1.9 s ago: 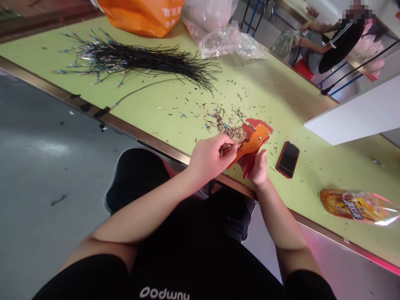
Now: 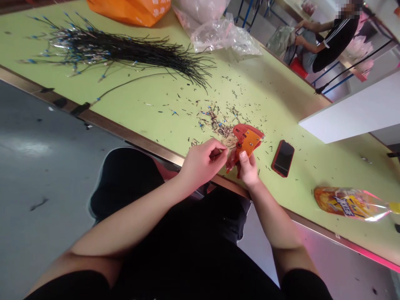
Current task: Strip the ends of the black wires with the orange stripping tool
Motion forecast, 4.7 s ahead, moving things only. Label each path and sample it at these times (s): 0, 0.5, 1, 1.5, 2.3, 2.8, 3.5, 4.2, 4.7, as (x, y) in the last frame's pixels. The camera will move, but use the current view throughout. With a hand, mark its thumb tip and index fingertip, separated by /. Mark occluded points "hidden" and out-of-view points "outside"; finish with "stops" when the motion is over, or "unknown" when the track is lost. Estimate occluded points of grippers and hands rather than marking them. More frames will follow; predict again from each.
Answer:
orange wire stripping tool: (246, 144) (246, 145) (252, 143) (241, 149) (239, 150) (237, 150) stops
short black wire pieces: (229, 148) (229, 149) (227, 147) (225, 135) (225, 135) (225, 135) (219, 138) stops
left hand: (225, 153)/(224, 155) (226, 153)/(223, 156) (222, 151)/(220, 155) (219, 135)/(220, 138) (218, 135)/(220, 138) (217, 134)/(217, 137) (203, 138)/(210, 140) (208, 137)/(212, 141) (201, 138)/(212, 141)
right hand: (242, 151)/(233, 163) (242, 150)/(234, 163) (253, 146)/(240, 158) (259, 151)/(227, 166) (253, 152)/(229, 169) (240, 153)/(230, 169) (243, 158)/(222, 172) (237, 155)/(228, 171) (236, 162)/(227, 173)

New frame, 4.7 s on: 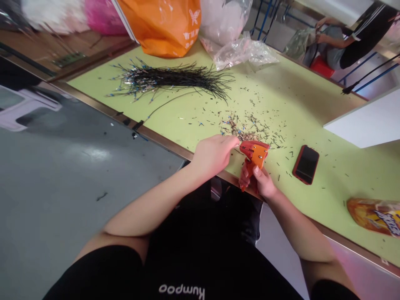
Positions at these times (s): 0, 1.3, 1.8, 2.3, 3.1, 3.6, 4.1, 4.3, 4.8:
orange wire stripping tool: (254, 157) (266, 139) (264, 139) (267, 139) (264, 138) (268, 139) (325, 145) (287, 138) (270, 138)
short black wire pieces: (241, 145) (252, 124) (253, 127) (253, 127) (252, 126) (252, 128) (248, 116) (247, 111) (259, 136)
left hand: (224, 145)/(233, 147) (242, 122)/(247, 126) (244, 125)/(246, 128) (244, 125)/(246, 128) stops
right hand: (255, 167)/(247, 177) (255, 144)/(249, 140) (256, 140)/(250, 149) (260, 136)/(255, 152) (259, 137)/(252, 151) (265, 139)/(257, 156) (315, 143)/(292, 152) (288, 140)/(271, 146) (270, 139)/(255, 145)

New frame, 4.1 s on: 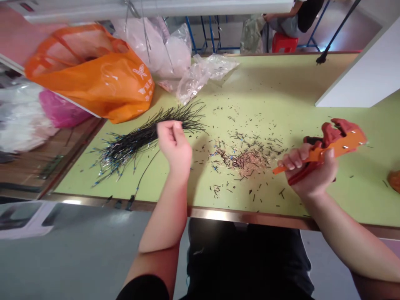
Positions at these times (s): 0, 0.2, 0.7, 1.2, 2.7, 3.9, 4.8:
orange wire stripping tool: (329, 147) (282, 150) (264, 154) (266, 155) (262, 164) (260, 162) (263, 159)
short black wire pieces: (230, 141) (226, 137) (251, 157) (253, 161) (243, 153) (242, 155) (250, 158)
right hand: (316, 149)/(295, 164) (284, 154)/(269, 163) (264, 159)/(252, 166) (266, 158)/(253, 166) (269, 161)/(254, 182) (257, 166)/(259, 183) (269, 163)/(251, 175)

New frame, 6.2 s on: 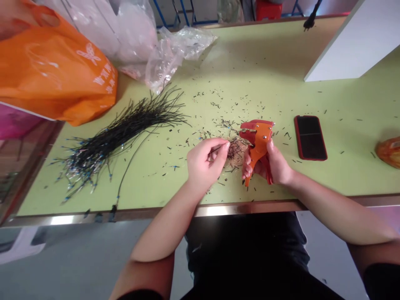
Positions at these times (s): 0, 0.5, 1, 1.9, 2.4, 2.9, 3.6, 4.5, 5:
orange wire stripping tool: (259, 145) (253, 154) (252, 153) (279, 137) (255, 147) (256, 146) (257, 145) (257, 146) (263, 140)
short black wire pieces: (231, 142) (234, 143) (232, 147) (203, 133) (243, 150) (246, 153) (245, 152) (249, 156) (244, 152)
left hand: (228, 146)/(229, 146) (226, 146)/(229, 145) (223, 148)/(225, 147) (201, 129)/(201, 130) (237, 151)/(240, 153) (242, 155)/(244, 157) (242, 154)/(243, 157) (245, 157)/(245, 159) (240, 153)/(240, 154)
right hand: (270, 137)/(249, 163) (260, 148)/(246, 174) (251, 152)/(251, 176) (283, 136)/(263, 152) (258, 151)/(240, 164) (258, 151)/(240, 162) (260, 149)/(239, 163) (256, 148)/(246, 170) (269, 140)/(252, 162)

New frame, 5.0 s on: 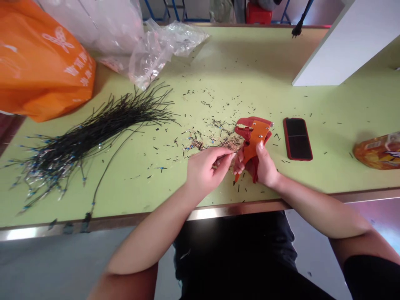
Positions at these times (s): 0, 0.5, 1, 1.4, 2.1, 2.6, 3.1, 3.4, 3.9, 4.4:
orange wire stripping tool: (254, 141) (247, 152) (245, 153) (244, 153) (246, 152) (247, 147) stops
short black wire pieces: (235, 152) (225, 142) (225, 143) (224, 144) (219, 143) (224, 140) (234, 150) (234, 151) (236, 152) (237, 154)
left hand: (231, 154)/(231, 155) (217, 144)/(223, 144) (215, 145)/(222, 146) (215, 146)/(217, 144) (196, 141)/(207, 142) (220, 145)/(224, 145) (229, 153)/(229, 158) (229, 156)/(231, 160) (230, 158)/(232, 163) (232, 160)/(233, 164)
right hand: (260, 140)/(243, 162) (255, 150)/(236, 173) (251, 151)/(233, 173) (244, 152)/(239, 174) (259, 153)/(250, 173) (255, 152)/(233, 166) (250, 151)/(230, 167) (252, 149)/(228, 160) (250, 147)/(226, 159) (246, 149)/(229, 166)

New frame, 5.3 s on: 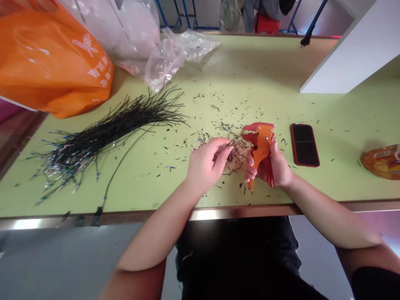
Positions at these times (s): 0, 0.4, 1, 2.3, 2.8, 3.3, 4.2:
orange wire stripping tool: (261, 147) (256, 153) (253, 155) (259, 151) stops
short black wire pieces: (233, 143) (233, 144) (232, 148) (237, 146) (244, 155) (247, 157) (231, 141)
left hand: (229, 148)/(229, 145) (225, 147)/(229, 147) (223, 149)/(227, 147) (232, 150)/(236, 151) (239, 158)/(240, 163) (241, 162)/(245, 165) (228, 148)/(226, 145)
right hand: (277, 136)/(253, 165) (268, 146)/(247, 173) (258, 153)/(248, 177) (268, 154)/(243, 167) (263, 154)/(238, 160) (260, 152)/(240, 167) (272, 142)/(250, 167)

